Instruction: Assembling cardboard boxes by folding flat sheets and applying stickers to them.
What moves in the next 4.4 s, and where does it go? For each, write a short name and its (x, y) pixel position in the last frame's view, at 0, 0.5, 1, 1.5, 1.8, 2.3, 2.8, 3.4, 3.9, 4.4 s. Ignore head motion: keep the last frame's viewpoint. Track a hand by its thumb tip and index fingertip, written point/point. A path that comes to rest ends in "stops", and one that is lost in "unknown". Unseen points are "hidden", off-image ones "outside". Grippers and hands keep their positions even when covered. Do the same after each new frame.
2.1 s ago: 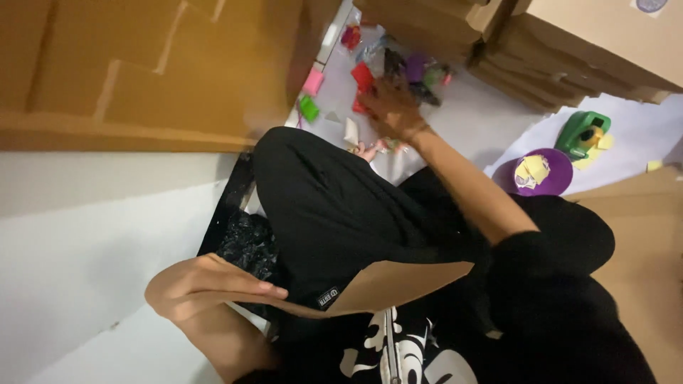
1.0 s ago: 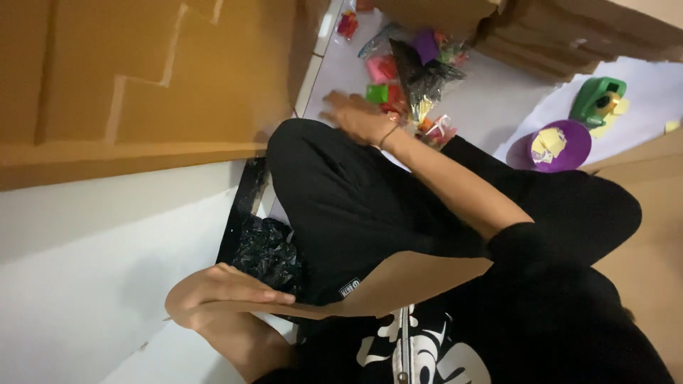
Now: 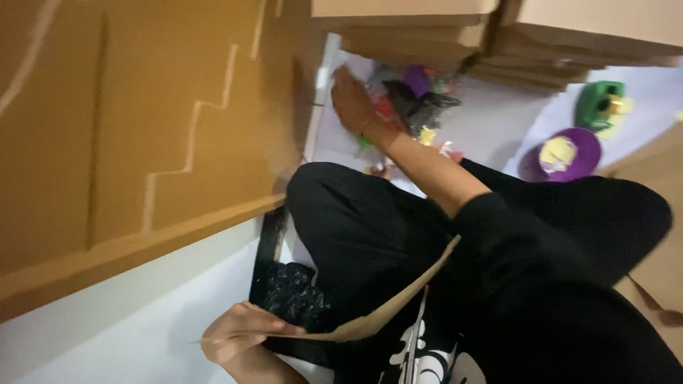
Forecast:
flat die-cut cardboard sheet: (357, 326) (444, 228) (489, 222) (479, 219) (495, 205) (516, 165) (534, 141) (505, 106) (508, 159) (550, 177)
red-orange candy packet: (367, 103) (377, 118) stops
left hand: (274, 326)/(274, 333) (349, 216)/(351, 197) (415, 183)/(409, 170) (415, 188)/(407, 181) (417, 187)/(420, 178) (413, 162)/(414, 154) (433, 184)/(438, 168) (415, 175)/(415, 143) (362, 251)/(378, 195) (484, 121)/(490, 84)
right hand: (343, 95)/(342, 80) (594, 252)/(551, 209) (586, 231)/(588, 213) (569, 227)/(571, 227) (593, 215)/(590, 213) (617, 197)/(627, 171) (656, 183)/outside (636, 240)/(601, 244) (667, 184)/outside outside

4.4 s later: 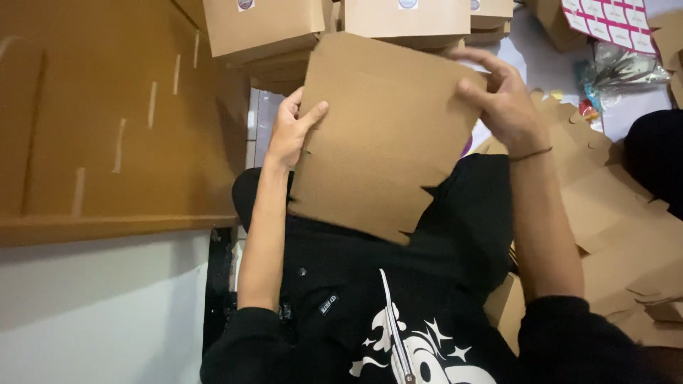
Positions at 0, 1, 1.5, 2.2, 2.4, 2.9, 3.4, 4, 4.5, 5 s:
flat die-cut cardboard sheet: (379, 137) (380, 155) (388, 155) (450, 195) (440, 210) (421, 199) stops
folded cardboard box with sticker: (265, 27) (265, 27) (265, 27) (265, 27) (265, 27) (245, 29) (250, 28) (245, 26) stops
left hand: (324, 110)/(325, 88) (305, 127)/(320, 121) (330, 131)/(333, 123) (255, 46)/(216, 20) (185, 31)/(161, 25) (206, 35)/(197, 27) (244, 54)/(197, 22) (240, 44)/(193, 23) (237, 38)/(179, 18) (210, 28)/(204, 15)
right hand: (459, 96)/(453, 60) (471, 114)/(440, 113) (487, 117)/(424, 118) (498, 171)/(498, 169) (476, 181)/(487, 152) (283, 51)/outside (299, 37)/(310, 16) (304, 34)/(308, 35) (386, 10)/outside (413, 52)/outside

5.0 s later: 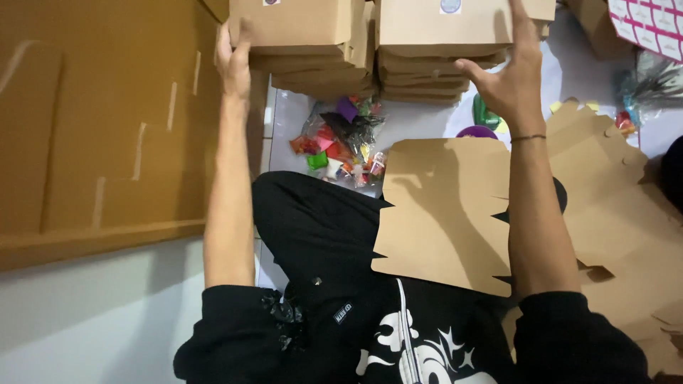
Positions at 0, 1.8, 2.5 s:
folded cardboard box with sticker: (288, 23) (316, 21) (316, 21)
left hand: (248, 28)/(239, 13) outside (302, 63)/(257, 40)
right hand: (455, 65)/outside outside (468, 86)/(519, 19)

